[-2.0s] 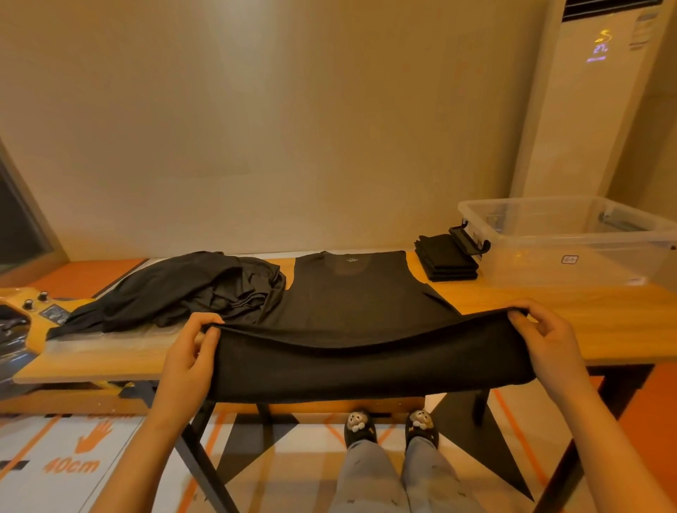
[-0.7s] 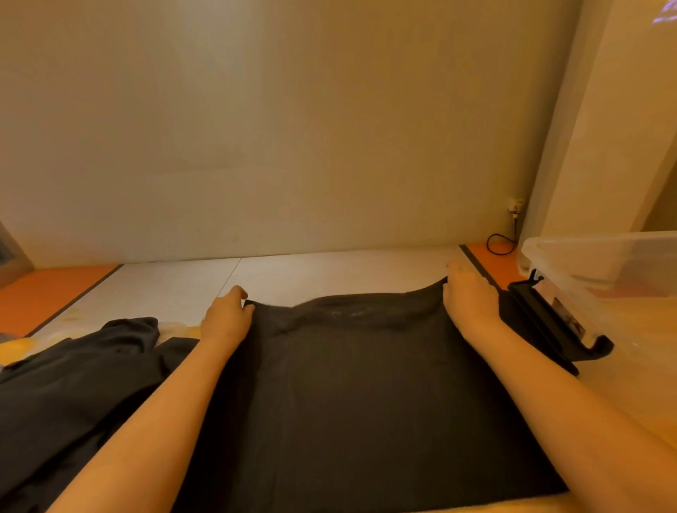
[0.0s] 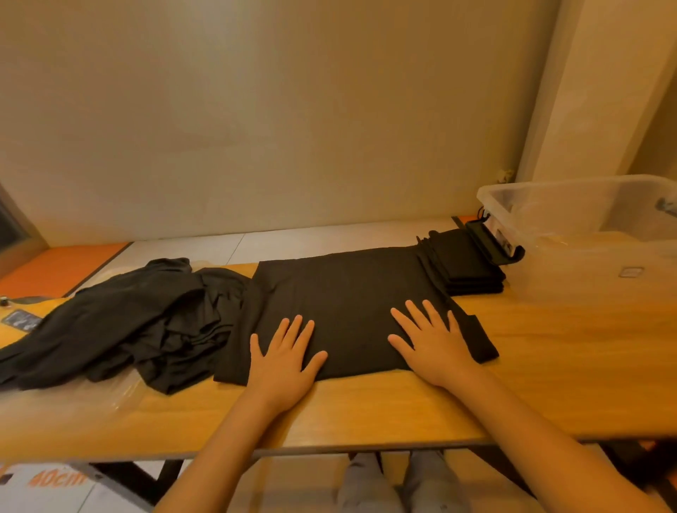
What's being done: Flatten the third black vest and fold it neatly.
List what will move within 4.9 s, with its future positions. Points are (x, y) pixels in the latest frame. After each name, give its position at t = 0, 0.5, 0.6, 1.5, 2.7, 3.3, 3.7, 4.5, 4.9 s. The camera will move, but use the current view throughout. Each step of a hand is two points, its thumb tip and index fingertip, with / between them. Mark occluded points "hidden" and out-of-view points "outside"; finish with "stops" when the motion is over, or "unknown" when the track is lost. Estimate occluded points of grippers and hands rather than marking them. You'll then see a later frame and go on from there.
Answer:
black vest: (349, 315) (360, 375) (360, 375) (350, 374) (350, 374) (353, 374) (354, 380) (349, 378) (326, 312)
left hand: (327, 352)/(311, 316) (326, 382)/(311, 341) (317, 389)/(301, 340) (311, 329)/(296, 299) (300, 364)/(288, 314) (251, 477)/(261, 409) (244, 481)/(259, 417) (190, 462)/(216, 446) (117, 249)/(130, 241)
right hand: (390, 333)/(394, 304) (401, 365)/(401, 328) (409, 367)/(408, 333) (394, 310)/(405, 288) (367, 344)/(365, 304) (442, 483)/(424, 400) (450, 463)/(429, 407) (513, 398)/(492, 373) (467, 245)/(453, 251)

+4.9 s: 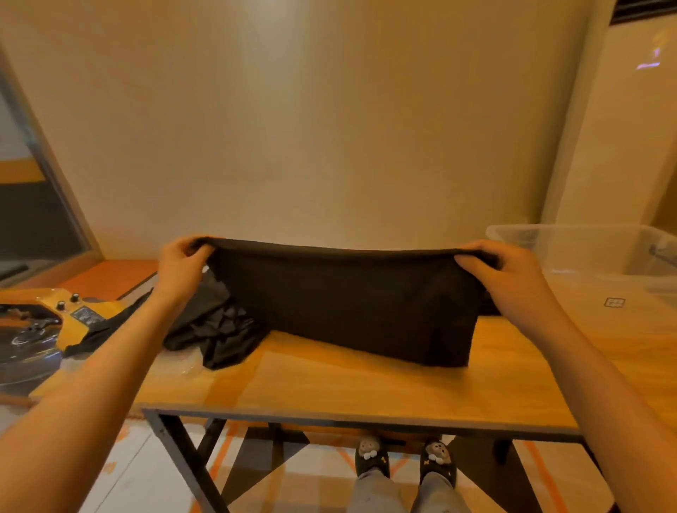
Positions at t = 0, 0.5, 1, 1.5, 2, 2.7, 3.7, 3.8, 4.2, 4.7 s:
black vest: (354, 298) (351, 299) (376, 349) (384, 356) (361, 351) (371, 339) (371, 380) stops
left hand: (213, 244)/(221, 239) (319, 178)/(319, 176) (374, 291)/(360, 271) (378, 308)/(372, 285) (323, 349)/(316, 324) (339, 336)/(336, 313) (330, 309)/(320, 290) (332, 300)/(322, 282) (336, 292)/(323, 275) (350, 313)/(342, 286)
right hand: (456, 252)/(445, 254) (449, 275)/(442, 276) (417, 315)/(413, 298) (409, 344)/(419, 323) (392, 333)/(396, 311) (403, 335)/(406, 315) (402, 306)/(412, 292) (398, 293)/(408, 277) (395, 286)/(408, 273) (383, 300)/(387, 280)

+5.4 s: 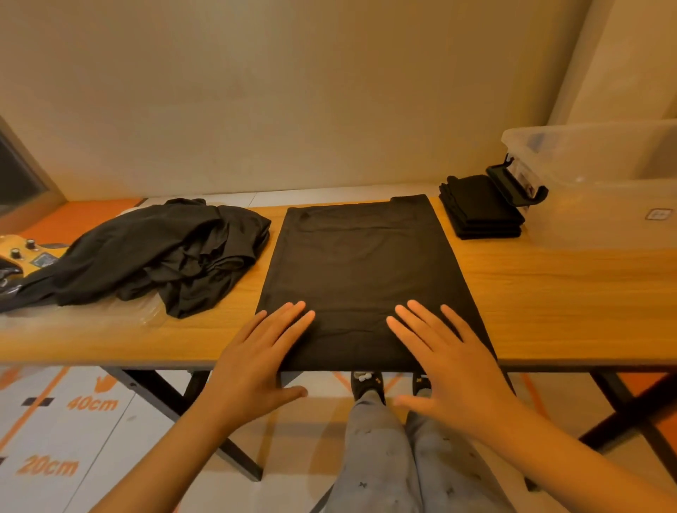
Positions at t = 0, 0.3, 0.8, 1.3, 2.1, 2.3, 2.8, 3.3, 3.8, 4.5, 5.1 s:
black vest: (365, 288) (363, 285) (359, 291) (359, 289) (358, 291) (359, 285) (362, 288) (355, 279) (355, 274) (357, 278) (359, 269)
left hand: (308, 394)/(310, 310) (282, 363)/(289, 322) (234, 386)/(270, 344) (235, 391)/(276, 335) (251, 360)/(275, 335) (243, 355)/(272, 342) (248, 287)/(265, 302) (278, 232)/(269, 245) (273, 219)/(270, 222) (285, 223)/(269, 224) (331, 244)/(312, 223)
right hand: (392, 406)/(392, 326) (448, 392)/(425, 330) (478, 386)/(441, 342) (507, 385)/(455, 334) (475, 352)/(451, 317) (480, 343)/(452, 321) (477, 267)/(463, 266) (425, 215)/(430, 220) (433, 206)/(437, 206) (436, 211)/(435, 206) (382, 228)/(386, 212)

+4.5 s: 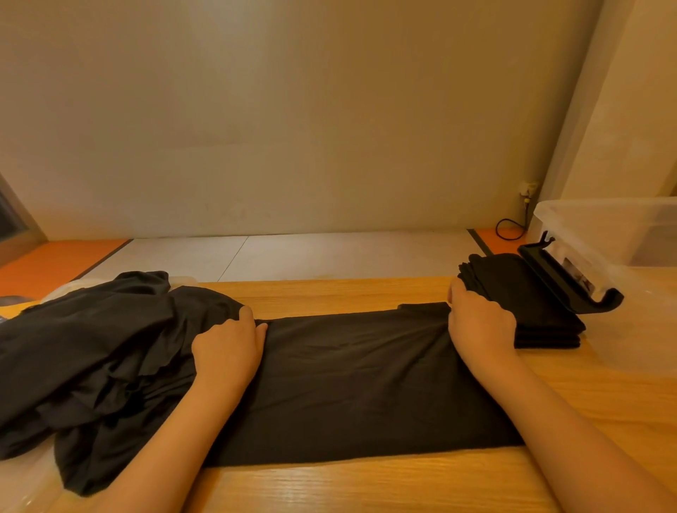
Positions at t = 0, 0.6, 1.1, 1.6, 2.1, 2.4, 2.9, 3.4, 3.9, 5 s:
black vest: (358, 386) (359, 376) (373, 416) (377, 424) (379, 425) (379, 425) (379, 425) (379, 425) (379, 425) (393, 443)
left hand: (263, 315)/(243, 314) (324, 351)/(299, 314) (329, 314)/(328, 282) (368, 386)/(350, 330) (337, 400)/(321, 343) (349, 330)/(337, 295) (336, 320)/(318, 287) (346, 326)/(326, 292) (367, 361)/(357, 315) outside/(363, 486)
right hand: (460, 304)/(459, 296) (391, 328)/(394, 300) (411, 392)/(426, 330) (384, 414)/(394, 360) (421, 397)/(432, 356) (356, 333)/(353, 296) (372, 317)/(376, 288) (398, 308)/(402, 284) (358, 354)/(357, 315) outside/(416, 474)

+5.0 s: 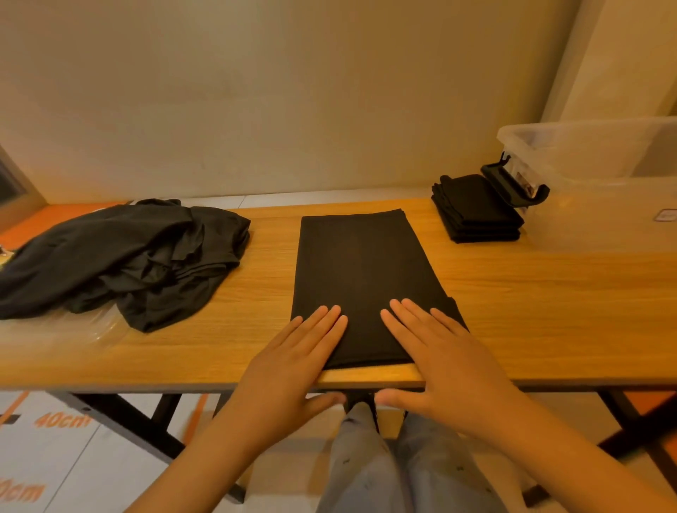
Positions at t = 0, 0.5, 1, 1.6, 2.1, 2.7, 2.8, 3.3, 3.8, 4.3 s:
black vest: (365, 291) (376, 313) (387, 333) (379, 287) (380, 286) (378, 277) (378, 277) (378, 277) (376, 277) (384, 284)
left hand: (351, 396)/(343, 317) (305, 396)/(336, 354) (305, 399)/(319, 386) (325, 245)/(325, 248) (328, 241)/(327, 238) (369, 255)/(364, 229) (365, 259)/(358, 231) (350, 251)/(339, 213) (350, 279)/(338, 247) (388, 320)/(373, 268)
right hand: (366, 389)/(379, 303) (440, 410)/(412, 355) (487, 398)/(460, 381) (414, 237)/(417, 240) (418, 236)/(419, 232) (364, 250)/(357, 225) (371, 253)/(365, 230) (373, 252)/(373, 220) (392, 280)/(396, 248) (391, 264)/(384, 239)

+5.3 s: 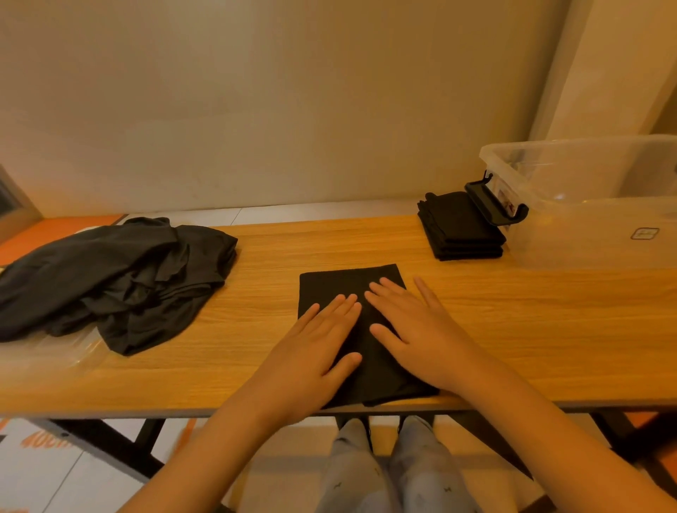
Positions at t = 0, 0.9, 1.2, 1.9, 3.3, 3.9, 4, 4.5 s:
black vest: (362, 336) (365, 359) (363, 366) (363, 326) (367, 322) (356, 326) stops
left hand: (359, 355)/(361, 295) (308, 431)/(347, 367) (306, 417)/(343, 381) (318, 293)/(317, 290) (340, 289)/(343, 271) (351, 311)/(351, 281) (350, 314)/(348, 281) (337, 314)/(332, 282)
right hand: (367, 320)/(360, 282) (421, 438)/(381, 369) (421, 420)/(386, 383) (392, 288)/(396, 278) (400, 268)/(407, 253) (357, 305)/(357, 276) (361, 306)/(364, 276) (373, 307)/(375, 278)

